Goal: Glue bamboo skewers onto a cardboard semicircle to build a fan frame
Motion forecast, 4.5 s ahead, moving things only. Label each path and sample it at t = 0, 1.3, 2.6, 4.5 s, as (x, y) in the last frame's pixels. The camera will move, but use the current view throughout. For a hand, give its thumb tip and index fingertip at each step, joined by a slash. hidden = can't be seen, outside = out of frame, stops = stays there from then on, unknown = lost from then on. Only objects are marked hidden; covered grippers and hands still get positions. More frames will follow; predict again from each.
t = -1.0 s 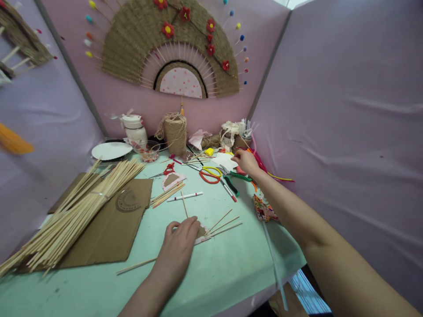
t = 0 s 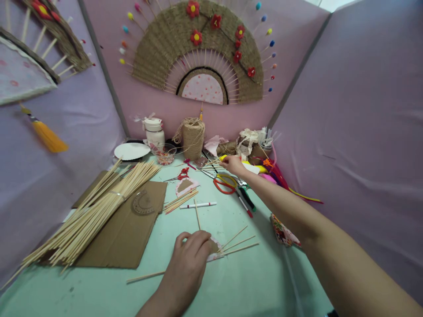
floral patterned hot glue gun: (283, 232) (283, 232) (283, 232) (318, 228)
left hand: (203, 249)/(216, 251) (208, 249)/(215, 249) (242, 193)/(241, 192) (177, 200)/(176, 202)
right hand: (219, 163)/(222, 164) (302, 229)/(300, 231) unknown

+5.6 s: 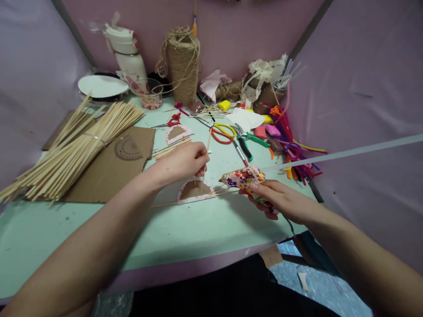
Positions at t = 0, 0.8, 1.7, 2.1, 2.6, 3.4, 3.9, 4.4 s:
floral patterned hot glue gun: (245, 180) (218, 178) (214, 179) (214, 180) (213, 180) (213, 176) stops
short bamboo skewer: (208, 148) (188, 155) stops
left hand: (208, 158)/(205, 164) (189, 155)/(187, 156) stops
right hand: (247, 183)/(256, 204) (217, 177)/(231, 196) (212, 181)/(230, 196) (211, 181)/(229, 196) (210, 181)/(230, 196) (210, 177)/(229, 192) stops

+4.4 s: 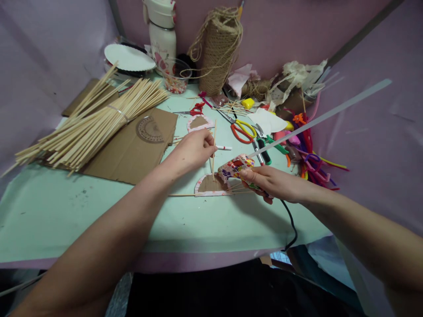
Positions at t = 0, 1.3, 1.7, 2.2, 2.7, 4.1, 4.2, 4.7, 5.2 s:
short bamboo skewer: (214, 148) (213, 149) (214, 149) (216, 148) (278, 128) (186, 126) stops
left hand: (214, 149)/(213, 149) (214, 150)/(212, 151) (214, 150)/(212, 151) (216, 149)/(216, 149) (274, 147)/(268, 150) (195, 122)/(200, 127) stops

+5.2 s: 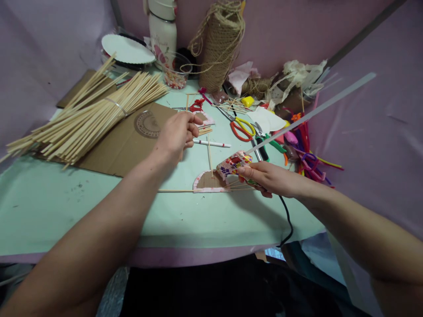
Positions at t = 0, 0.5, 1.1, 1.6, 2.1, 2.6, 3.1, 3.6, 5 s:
floral patterned hot glue gun: (235, 167) (238, 160) (282, 177) (302, 188) (297, 192) stops
short bamboo skewer: (186, 122) (187, 120) (226, 128) (237, 130) (235, 158) (230, 154) (224, 149) (222, 150) (219, 151)
left hand: (195, 117)/(199, 123) (194, 120)/(200, 122) (237, 130)/(238, 136) (242, 133)/(243, 141) (251, 144)/(249, 151) (223, 134)/(221, 139) (207, 174)/(213, 177) stops
right hand: (236, 168)/(244, 184) (237, 165)/(245, 179) (283, 180)/(278, 200) (299, 197)/(295, 190) (297, 187)/(288, 174) (233, 159)/(229, 159) (226, 160)/(223, 161) (223, 161)/(221, 162) (220, 163)/(220, 163)

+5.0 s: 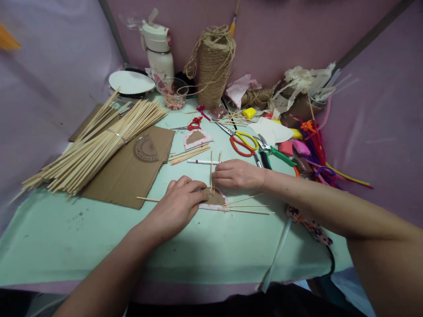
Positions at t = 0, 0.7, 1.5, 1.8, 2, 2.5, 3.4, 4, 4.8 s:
left hand: (201, 200)/(210, 202) (201, 199)/(210, 201) (194, 186)/(200, 184) (197, 177)/(198, 177) (201, 178)/(203, 177) (203, 191)/(203, 188) (200, 190)/(204, 187) (201, 197)/(204, 191) (201, 196)/(204, 192)
right hand: (217, 185)/(218, 184) (223, 180)/(215, 179) (313, 204)/(306, 198) (320, 230)/(313, 223) (298, 224)/(289, 219) (223, 175)/(223, 176) (218, 186)/(224, 190) stops

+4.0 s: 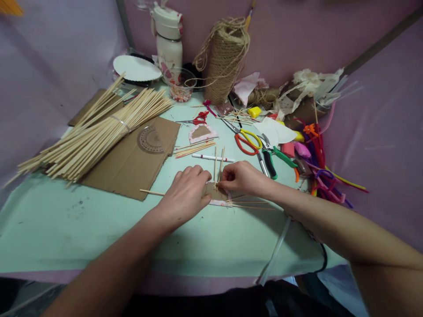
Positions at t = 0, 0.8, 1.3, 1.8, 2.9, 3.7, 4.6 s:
floral patterned hot glue gun: (310, 220) (310, 220) (310, 220) (310, 220) (310, 220) (297, 208) (365, 222)
short bamboo skewer: (221, 166) (221, 167) (221, 166) (221, 167) (246, 173) stops
short bamboo skewer: hidden hidden hidden hidden hidden (227, 162) (250, 173)
left hand: (205, 191)/(208, 186) (206, 191)/(208, 187) (205, 191)/(208, 187) (206, 191)/(207, 188) (186, 143)/(187, 146) (240, 160)/(231, 160) (263, 184)/(246, 181)
right hand: (222, 184)/(227, 187) (221, 183)/(226, 187) (222, 183)/(226, 188) (222, 183)/(227, 188) (315, 241)/(312, 251) (298, 221)/(303, 210) (334, 231)/(335, 226)

